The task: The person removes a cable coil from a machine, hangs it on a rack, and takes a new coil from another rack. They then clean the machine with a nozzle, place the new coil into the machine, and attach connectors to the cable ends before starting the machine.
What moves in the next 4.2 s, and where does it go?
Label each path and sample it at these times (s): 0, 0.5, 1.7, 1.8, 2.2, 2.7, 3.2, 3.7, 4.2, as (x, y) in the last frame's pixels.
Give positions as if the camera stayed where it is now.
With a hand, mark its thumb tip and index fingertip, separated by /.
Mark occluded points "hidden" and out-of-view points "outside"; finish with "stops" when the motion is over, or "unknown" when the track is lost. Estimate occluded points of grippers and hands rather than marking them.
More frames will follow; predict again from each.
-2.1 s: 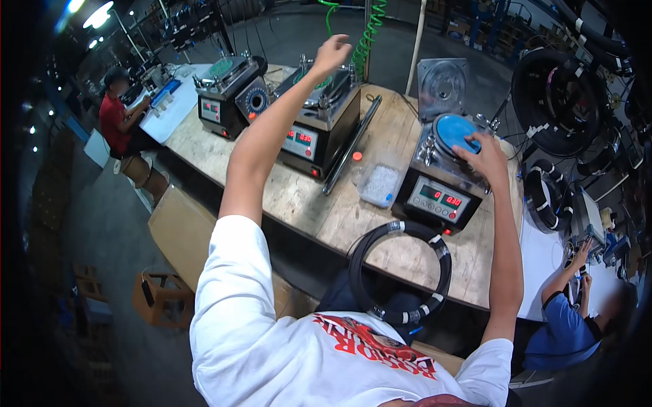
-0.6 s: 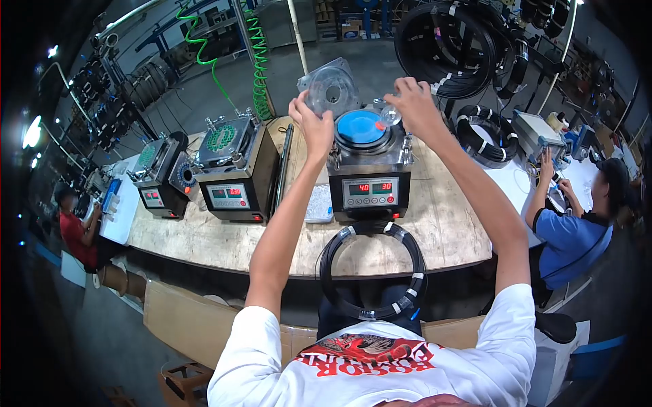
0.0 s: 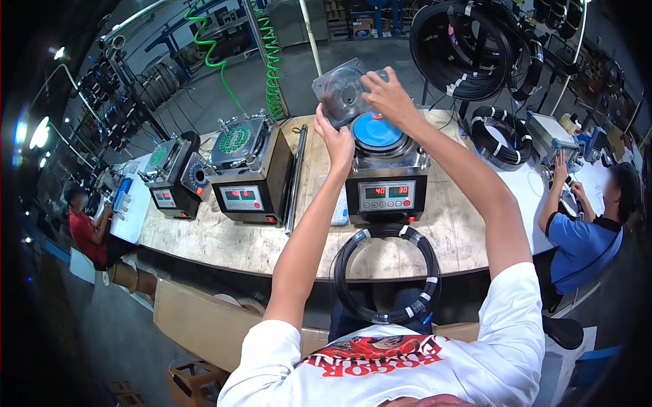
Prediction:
small clear bottle with orange cap: (377, 106) (377, 127) (301, 204) stops
square metal fixture plate with blue ring: (343, 93) (343, 93) (343, 93) (343, 93) (344, 92) (384, 101) (380, 107) (384, 120) (385, 128)
left hand: (342, 128)/(319, 104) (335, 125)/(316, 116) (313, 202)/(294, 185) (316, 197)/(296, 178) (341, 111)/(337, 108) (356, 115)/(371, 93) (353, 115)/(343, 96) (362, 131)/(336, 100) (363, 135)/(358, 110)
right hand: (373, 102)/(369, 98) (389, 119)/(377, 108) (398, 109)/(397, 101) (398, 109)/(397, 102) (400, 109)/(399, 104) (388, 99)/(389, 100) (404, 114)/(413, 91) (409, 128)/(415, 107) (410, 132)/(414, 118)

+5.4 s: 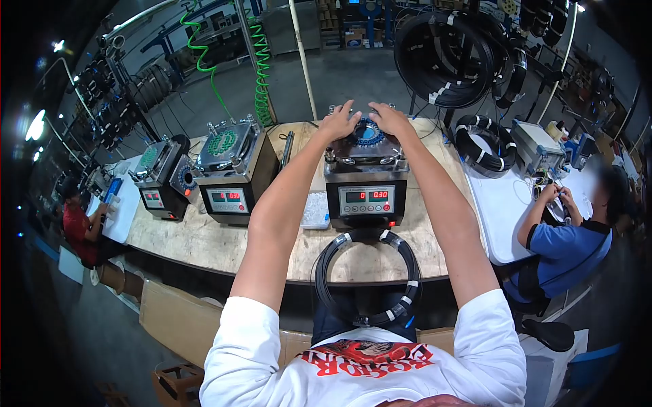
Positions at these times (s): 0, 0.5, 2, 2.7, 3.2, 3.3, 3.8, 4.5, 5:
left hand: (360, 113)/(350, 99) (312, 167)/(312, 158) (362, 227)/(358, 231) (392, 241)/(395, 243) (316, 203)/(317, 199) (313, 204)/(318, 198) (317, 205)/(318, 204) (329, 193)/(332, 189) (378, 202)/(379, 198)
right hand: (370, 114)/(370, 102) (415, 153)/(413, 138) (401, 221)/(402, 228) (400, 213)/(391, 210) (390, 223)/(382, 223) (389, 223)/(382, 223) (396, 222)/(388, 223) (398, 220)/(389, 220) (394, 216)/(388, 214)

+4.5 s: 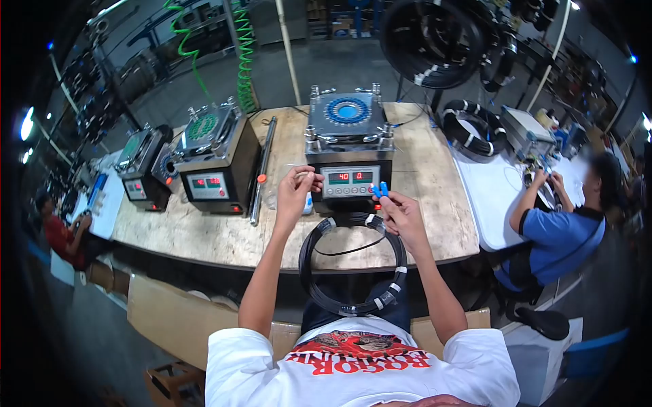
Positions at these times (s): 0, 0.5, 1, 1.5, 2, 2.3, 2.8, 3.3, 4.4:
left hand: (310, 173)/(314, 169) (361, 179)/(362, 176) (363, 183)/(364, 180) (364, 189)/(370, 185) (293, 177)/(296, 171) (301, 196)/(302, 191) (299, 191)/(303, 189) (292, 167)/(293, 166) (375, 186)/(377, 183)

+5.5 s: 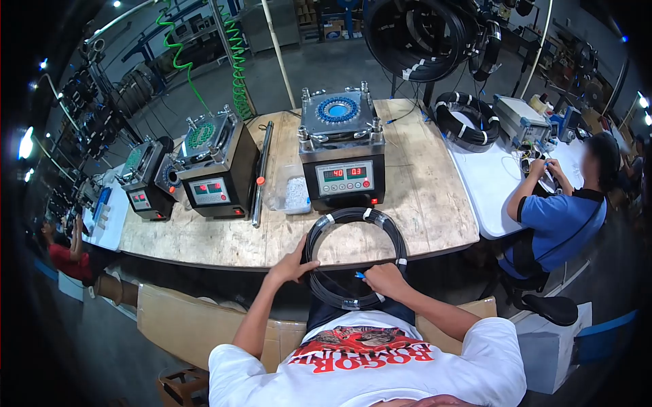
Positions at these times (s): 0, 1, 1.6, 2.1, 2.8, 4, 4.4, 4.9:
black cable coil with blue connectors: (356, 258) (358, 257) (435, 228) (481, 137) (574, 14) outside (546, 8) hidden
left hand: (319, 265)/(306, 237) (321, 271)/(304, 239) (381, 227)/(371, 171) (427, 141)/(413, 72) unknown
right hand: (364, 281)/(370, 278) (421, 258)/(410, 254) (493, 254)/(503, 225) (523, 169)/(549, 156) (582, 34)/(595, 33) outside (556, 8)/(555, 1) outside

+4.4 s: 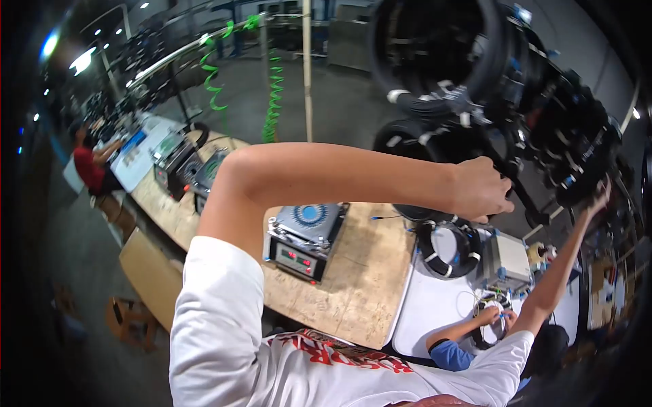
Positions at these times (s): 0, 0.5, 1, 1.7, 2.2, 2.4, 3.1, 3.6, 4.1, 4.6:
black cable coil with blue connectors: hidden hidden hidden hidden hidden hidden (113, 99) (133, 92) (122, 93) (98, 99)
left hand: (481, 222)/(505, 205) (226, 184)/(248, 165) (156, 206)/(170, 188) (124, 173)/(135, 162) (118, 168)/(130, 158) (116, 159)/(127, 150) (123, 117)/(127, 109) (138, 90)/(139, 92) (120, 82)/(123, 84) (98, 93)/(98, 95)
right hand: (600, 181)/(605, 170) (531, 169)/(531, 151) (255, 169)/(243, 164) (169, 163)/(166, 157) (163, 157)/(160, 152) (159, 152)/(156, 147) (143, 127)/(142, 121) (129, 115)/(129, 110) (135, 122)/(137, 117) (132, 116)/(134, 114)

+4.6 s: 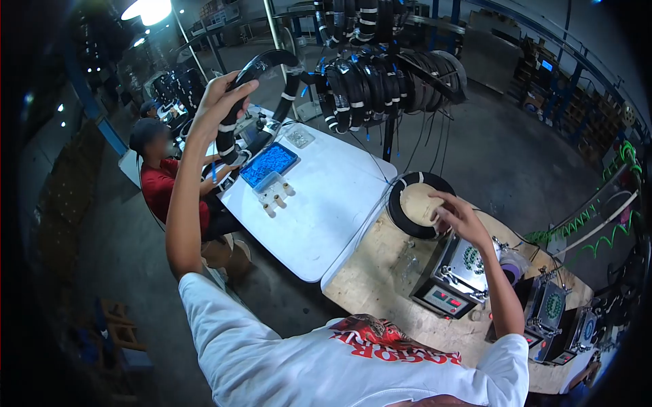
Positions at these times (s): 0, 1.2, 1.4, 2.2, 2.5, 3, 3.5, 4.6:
black cable coil with blue connectors: (259, 108) (491, 276) (479, 289) (459, 304) (457, 302) (458, 304) (458, 309) (457, 314)
left hand: (256, 85)/(252, 89) (442, 246)/(443, 239) (432, 255)/(433, 250) (411, 284)/(413, 274) (408, 292)/(414, 278) (403, 290)/(407, 278) (416, 273)/(420, 265) (430, 269)/(437, 252)
right hand: (440, 209)/(430, 196) (506, 295)/(510, 291) (493, 307)/(498, 303) (477, 315)/(484, 311) (476, 313)/(484, 309) (476, 315)/(483, 311) (494, 305)/(497, 298) (493, 309)/(508, 297)

